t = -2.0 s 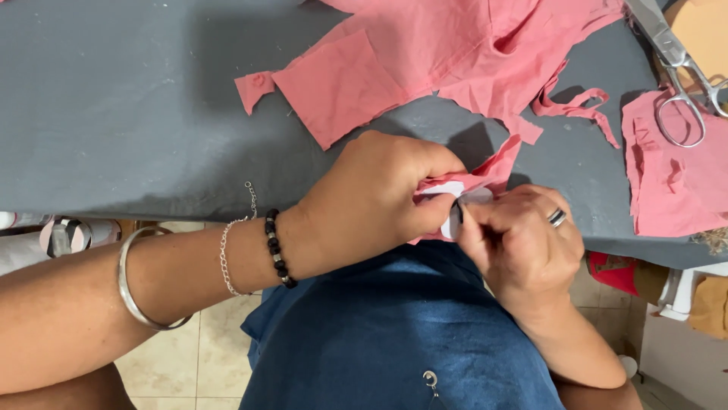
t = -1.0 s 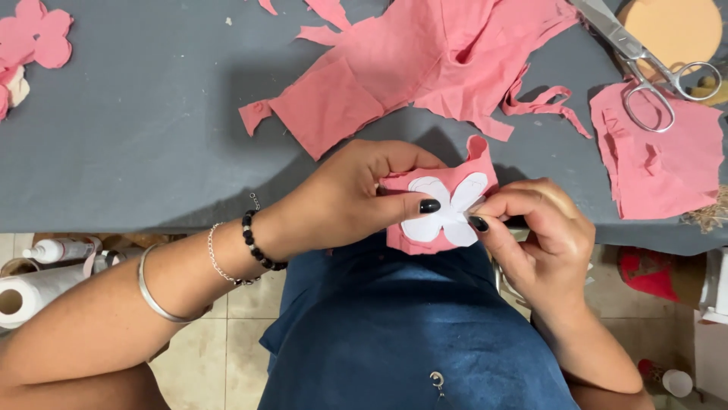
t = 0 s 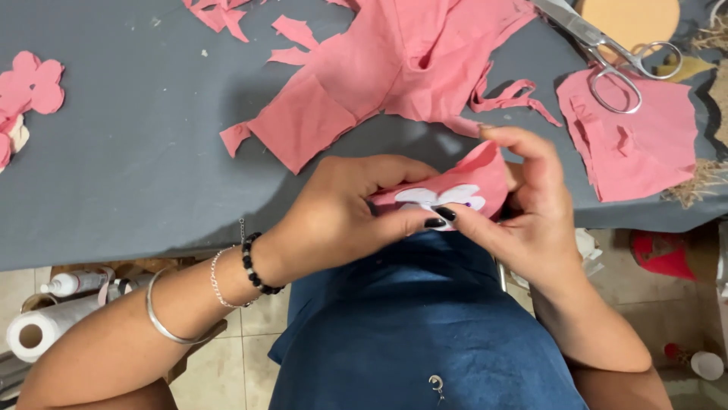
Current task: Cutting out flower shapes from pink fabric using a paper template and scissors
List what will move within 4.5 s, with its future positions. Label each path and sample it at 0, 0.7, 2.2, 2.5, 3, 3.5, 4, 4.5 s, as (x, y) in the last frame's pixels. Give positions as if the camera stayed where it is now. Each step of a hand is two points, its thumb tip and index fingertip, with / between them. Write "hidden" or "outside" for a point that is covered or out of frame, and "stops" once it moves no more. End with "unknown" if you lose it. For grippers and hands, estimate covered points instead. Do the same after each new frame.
pink fabric piece with pinned white flower template: (446, 196) (434, 240) outside outside outside (414, 13) outside outside
large metal scissors: (589, 36) (589, 36) outside outside outside outside outside outside
left hand: (429, 210)/(441, 185) (429, 256)/(435, 197) outside outside outside (379, 36)/outside (352, 26)/outside (354, 21)/outside
right hand: (452, 208)/(491, 138) (449, 246)/(453, 212) outside outside outside outside outside outside

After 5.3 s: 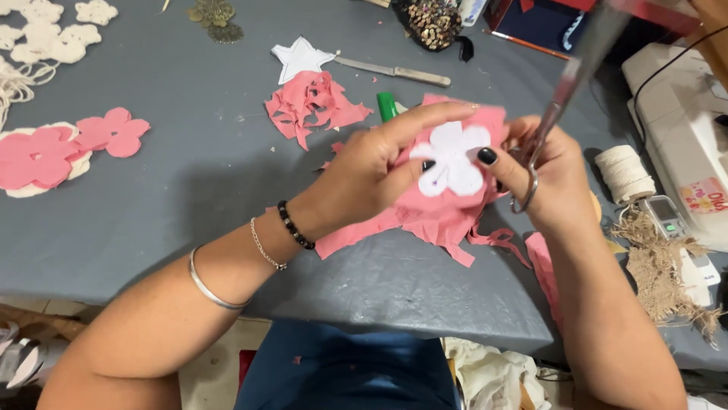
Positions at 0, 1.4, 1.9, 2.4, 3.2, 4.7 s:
pink fabric piece with pinned white flower template: (453, 155) (413, 58) (402, 36) (411, 48) (408, 49) (427, 65)
large metal scissors: (563, 91) (440, 160) (436, 158) (440, 151) stops
left hand: (418, 168)/(466, 112) (409, 118)/(409, 48) (404, 98)/(387, 22) (416, 103)/(395, 35) (412, 99)/(394, 33) (420, 116)/(417, 53)
right hand: (480, 153)/(497, 156) (421, 204)/(422, 213) (417, 225)/(418, 214) (420, 219)/(422, 212) (416, 213)/(429, 219) (423, 211)/(436, 214)

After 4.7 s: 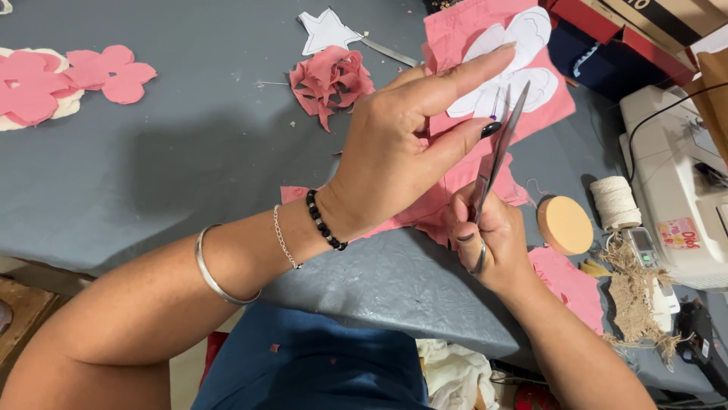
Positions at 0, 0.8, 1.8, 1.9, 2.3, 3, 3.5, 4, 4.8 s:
pink fabric piece with pinned white flower template: (500, 73) (498, 69) (447, 119) (444, 126) (457, 142) (453, 164) (457, 171) (467, 166) (457, 160)
large metal scissors: (491, 165) (485, 170) (472, 178) (467, 179) (482, 189) (487, 185) (482, 181) (479, 175) (493, 185)
left hand: (474, 124)/(501, 59) (468, 124)/(494, 55) (448, 119)/(462, 67) (458, 122)/(462, 82) (471, 137)/(467, 106) (468, 159)/(453, 155) (468, 160)/(443, 164) (475, 147)/(463, 146) (459, 181)/(453, 127)
right hand: (466, 223)/(464, 225) (457, 222)/(463, 233) (459, 229)/(482, 231) (457, 231)/(478, 232) (475, 239)/(477, 238) (478, 256)/(458, 221) (476, 261)/(451, 228) (471, 244)/(441, 224) (493, 237)/(466, 226)

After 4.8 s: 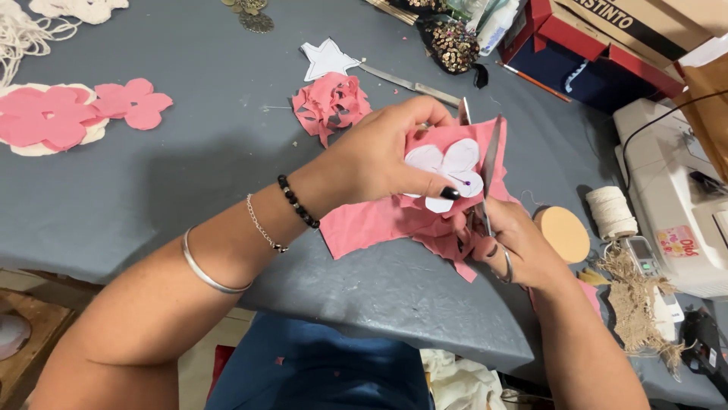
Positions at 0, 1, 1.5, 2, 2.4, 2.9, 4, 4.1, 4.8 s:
pink fabric piece with pinned white flower template: (448, 171) (458, 127) (452, 111) (436, 93) (422, 78) (404, 57) (431, 101) (429, 105) (429, 107)
large metal scissors: (485, 194) (473, 182) hidden hidden hidden hidden (444, 159) (443, 162) (454, 165)
left hand: (450, 190)/(444, 142) (444, 119)/(442, 83) (349, 292)/(335, 235) (58, 394)/(40, 375) outside (241, 232)/(194, 143) (413, 132)/(381, 125) (413, 132)/(380, 125) (422, 117)/(396, 96)
right hand: (484, 242)/(463, 234) (461, 230)/(458, 230) (449, 216)/(468, 213) (328, 147)/(339, 142) (264, 172)/(269, 171) (411, 170)/(416, 174) (432, 200)/(435, 208) (426, 198)/(436, 208) (445, 214)/(442, 213)

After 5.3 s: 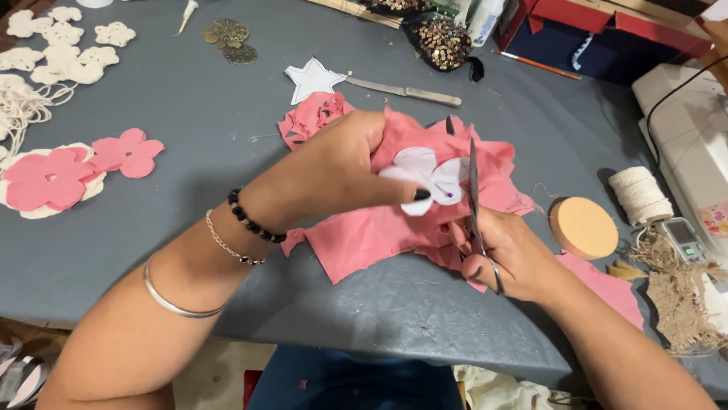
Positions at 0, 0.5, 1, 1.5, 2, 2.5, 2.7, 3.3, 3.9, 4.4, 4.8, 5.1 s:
pink fabric piece with pinned white flower template: (430, 177) (429, 202) (426, 198) (427, 206) (431, 197) (428, 191) (426, 190) (427, 187) (427, 190) (430, 204) (418, 199) (410, 197)
large metal scissors: (474, 205) (474, 217) (468, 219) (464, 219) (463, 205) (456, 196) (455, 196) (459, 200) (466, 203) (470, 206) (464, 211) (464, 209)
left hand: (419, 195)/(415, 161) (443, 194)/(446, 185) (446, 180)/(419, 199) (447, 182)/(383, 198) (443, 174)/(386, 193) (430, 173)/(411, 196) (429, 170)/(407, 197) (432, 165)/(399, 192) (435, 158)/(430, 169) (440, 175)/(433, 188) (435, 172)/(399, 191) (431, 171)/(407, 186)
right hand: (460, 257)/(471, 249) (474, 277)/(462, 257) (462, 278)/(456, 254) (465, 280)/(453, 258) (460, 265)/(454, 260) (447, 257)/(443, 255) (443, 256)/(445, 254) (444, 248)/(449, 259) (446, 248)/(454, 254) (465, 261)/(465, 257) (458, 260)/(472, 258) (460, 263)/(471, 258)

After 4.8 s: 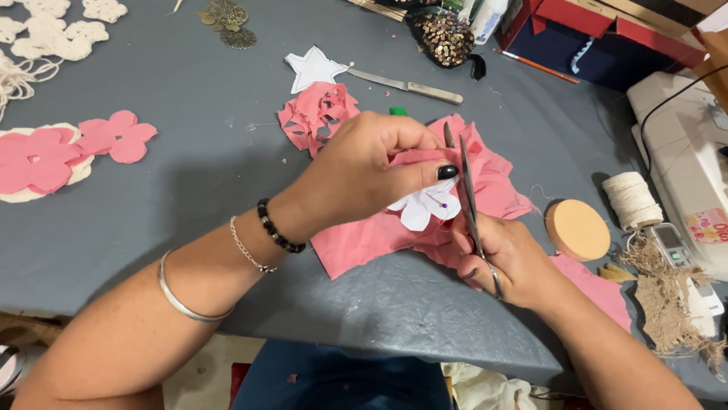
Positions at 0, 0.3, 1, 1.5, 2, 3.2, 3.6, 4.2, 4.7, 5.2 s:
pink fabric piece with pinned white flower template: (428, 194) (419, 192) (410, 185) (412, 195) (407, 196) (408, 208) (428, 223) (441, 214) (446, 205) (461, 214)
large metal scissors: (469, 207) (468, 206) (470, 200) (464, 204) (460, 204) (447, 209) (490, 188) (495, 183) (498, 175) (518, 172)
left hand: (446, 167)/(409, 185) (441, 166)/(417, 180) (438, 164)/(429, 169) (444, 175)/(430, 178) (437, 178)/(431, 178) (436, 189)/(428, 189) (455, 218)/(452, 216) (465, 226)/(462, 180) (447, 191)/(436, 196) (461, 221)/(427, 208)
right hand: (462, 256)/(474, 255) (465, 260)/(473, 255) (459, 249)/(469, 257) (463, 257)/(474, 256) (455, 257)/(465, 265) (440, 264)/(462, 257) (455, 244)/(465, 229) (459, 223)/(471, 218) (464, 226)/(470, 189) (475, 206)/(502, 222)

